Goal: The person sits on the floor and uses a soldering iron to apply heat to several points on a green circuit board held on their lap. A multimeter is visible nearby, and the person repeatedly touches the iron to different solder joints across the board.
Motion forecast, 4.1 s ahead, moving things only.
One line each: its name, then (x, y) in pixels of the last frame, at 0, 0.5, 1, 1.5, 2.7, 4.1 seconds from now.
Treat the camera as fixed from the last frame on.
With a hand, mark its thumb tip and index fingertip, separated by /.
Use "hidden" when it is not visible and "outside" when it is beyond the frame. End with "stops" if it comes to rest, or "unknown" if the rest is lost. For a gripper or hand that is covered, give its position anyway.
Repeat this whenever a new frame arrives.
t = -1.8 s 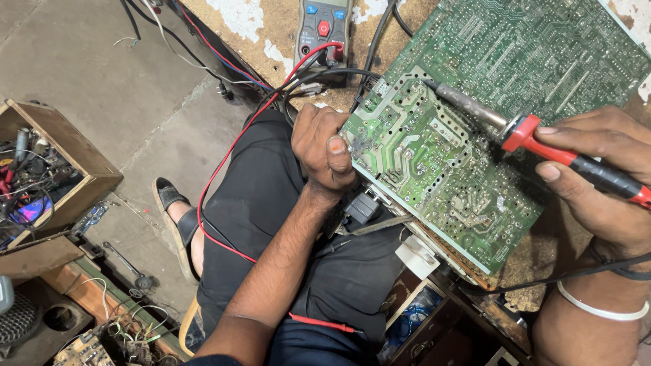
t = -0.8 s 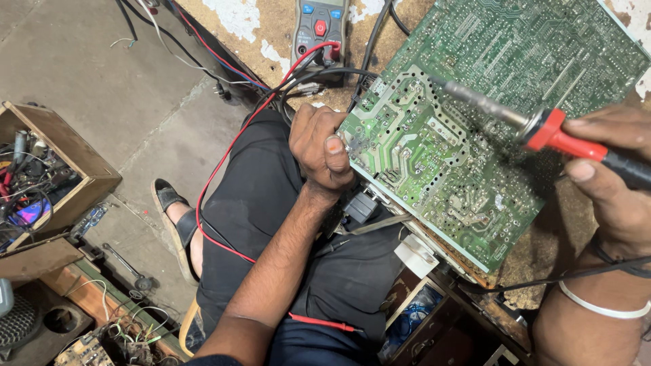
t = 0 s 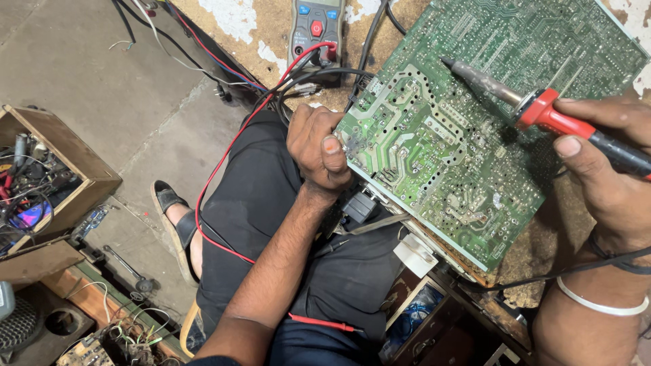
red and black soldering iron: (539, 109) (541, 106) (515, 126) (523, 115) (536, 139) (574, 125)
green circuit board: (485, 114) (478, 114) (474, 115) (474, 115) (497, 114) (544, 90)
left hand: (331, 137)/(343, 125) (331, 136)/(341, 122) (333, 137)/(343, 125) (335, 136)/(345, 124) (333, 139)/(344, 125) (344, 121)/(356, 111)
right hand: (552, 138)/(565, 119) (551, 141)/(570, 121) (528, 155)/(542, 131) (529, 148)/(548, 127) (554, 172)/(569, 145) (600, 156)/(614, 123)

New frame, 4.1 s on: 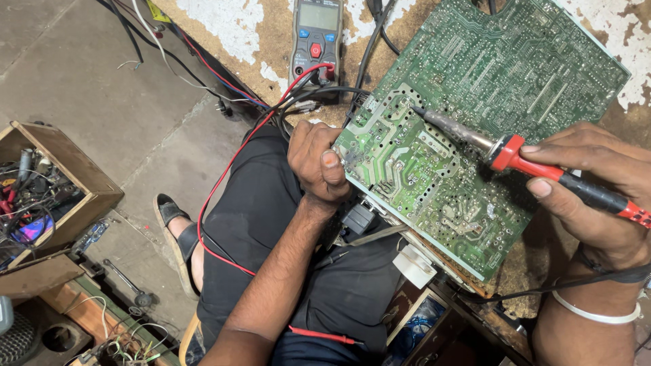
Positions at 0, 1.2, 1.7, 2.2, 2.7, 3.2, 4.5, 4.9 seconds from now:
red and black soldering iron: (508, 153) (492, 170) (506, 173) (511, 177) (521, 183) (526, 185) (550, 164) (555, 178)
green circuit board: (478, 128) (471, 149) (485, 152) (490, 154) (502, 161) (506, 163) (524, 137) (512, 132)
left hand: (331, 151)/(342, 140) (339, 168)/(348, 153) (349, 171)/(357, 156) (358, 174)/(363, 159) (368, 180)/(372, 164) (372, 183)/(375, 166) (402, 157)/(400, 145) (396, 150)/(394, 140)
right hand: (526, 176)/(534, 151) (506, 195)/(513, 168) (519, 198)/(525, 171) (527, 202)/(534, 173) (538, 209)/(545, 180) (542, 210)/(549, 182) (564, 185)/(569, 163) (579, 193)/(575, 174)

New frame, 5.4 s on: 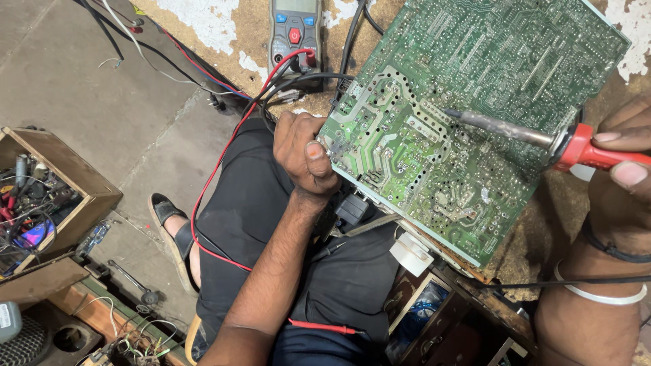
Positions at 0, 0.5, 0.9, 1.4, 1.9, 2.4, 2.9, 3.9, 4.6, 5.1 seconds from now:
red and black soldering iron: (575, 147) (570, 160) (570, 159) (573, 159) (554, 163) (544, 162) (541, 159) (546, 158) (543, 155) (536, 161)
green circuit board: (470, 109) (471, 110) (472, 111) (479, 115) (470, 117) (469, 116) (470, 115) (474, 115) (474, 113) (472, 123)
left hand: (315, 142)/(328, 127) (317, 143)/(328, 128) (318, 143)/(330, 130) (322, 149)/(334, 134) (315, 151)/(327, 134) (312, 150)/(326, 134) (322, 146)/(332, 132) (327, 146)/(338, 132) stops
right hand: (617, 170)/(601, 156) (620, 180)/(597, 161) (623, 179)/(598, 161) (622, 180)/(601, 163) (593, 181)/(579, 162) (582, 177)/(570, 162) (580, 178)/(567, 162) (585, 177)/(570, 160) (581, 173)/(568, 158) (572, 178)/(561, 163)

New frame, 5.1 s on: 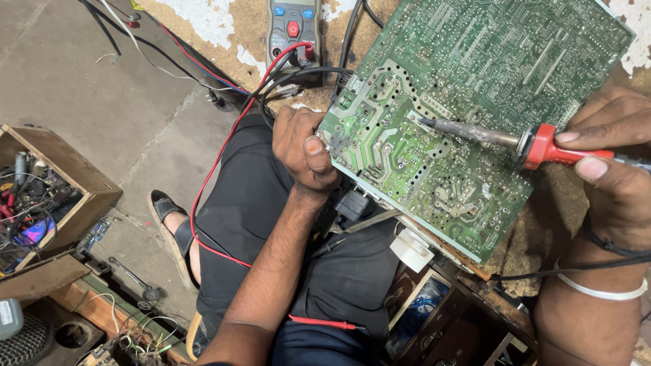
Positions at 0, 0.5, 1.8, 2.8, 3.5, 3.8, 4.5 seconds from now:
red and black soldering iron: (539, 146) (526, 140) (527, 139) (560, 171) (560, 167) (570, 160) (556, 157)
green circuit board: (471, 104) (454, 94) (456, 95) (504, 130) (503, 130) (513, 125) (497, 119)
left hand: (315, 135)/(329, 122) (302, 129)/(318, 117) (309, 126)/(322, 114) (360, 156)/(365, 141) (360, 157)/(364, 142) (367, 156)/(370, 140) (356, 149)/(362, 133)
right hand: (578, 163)/(566, 147) (560, 160)/(551, 146) (559, 157)/(549, 143) (593, 192)/(585, 173) (593, 183)/(589, 168) (608, 172)/(595, 159) (584, 171)/(581, 159)

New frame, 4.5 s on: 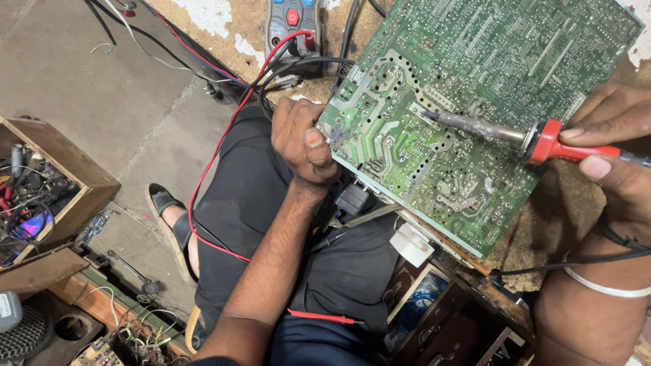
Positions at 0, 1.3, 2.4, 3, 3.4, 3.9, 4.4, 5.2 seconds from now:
red and black soldering iron: (545, 142) outside (640, 112) (590, 111) (571, 109) (556, 134) (591, 184) (560, 97)
green circuit board: (475, 96) (600, 36) (567, 37) (518, 35) (499, 41) (492, 50) (530, 91) (489, 28)
left hand: (313, 130)/(327, 115) (399, 76)/(398, 68) (383, 75)/(384, 69) (346, 72)/(353, 67) (346, 72)/(352, 68) (343, 80)/(351, 76) (366, 122)/(370, 108) (341, 58)/(349, 56)
right hand: (577, 157)/(574, 145) outside outside (642, 116)/(618, 103) (617, 117)/(599, 105) (596, 155)/(582, 133) (634, 217)/(624, 188) (614, 98)/(591, 94)

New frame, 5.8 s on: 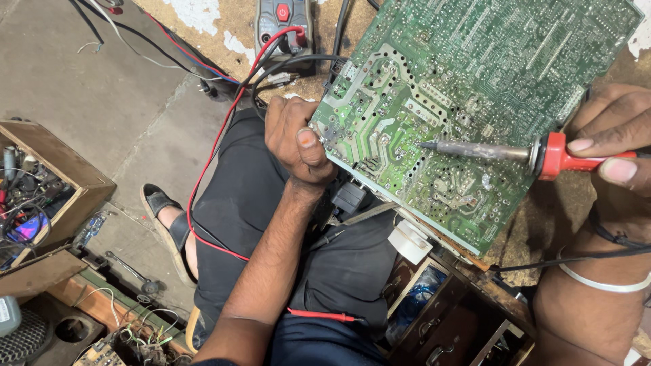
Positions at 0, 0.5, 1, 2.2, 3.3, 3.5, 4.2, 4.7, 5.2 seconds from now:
red and black soldering iron: (552, 157) (554, 155) (559, 149) (596, 207) (595, 211) (576, 213) (567, 201) (568, 198) (583, 214)
green circuit board: (473, 94) (475, 89) (480, 84) (511, 135) (531, 119) (515, 123) (511, 115) (511, 112) (520, 121)
left hand: (306, 129)/(321, 114) (306, 127)/(319, 110) (309, 124)/(323, 106) (328, 172)/(337, 146) (343, 161)/(349, 137) (332, 161)/(341, 138) (335, 154)/(343, 132) (337, 150)/(345, 130) (338, 159)/(345, 136)
right hand: (609, 165)/(586, 154) (609, 162)/(585, 152) (615, 160)/(590, 149) outside/(631, 201) (647, 234)/(627, 206) (629, 237)/(611, 207) (624, 221)/(605, 194) (622, 218)/(603, 191) (644, 232)/(621, 203)

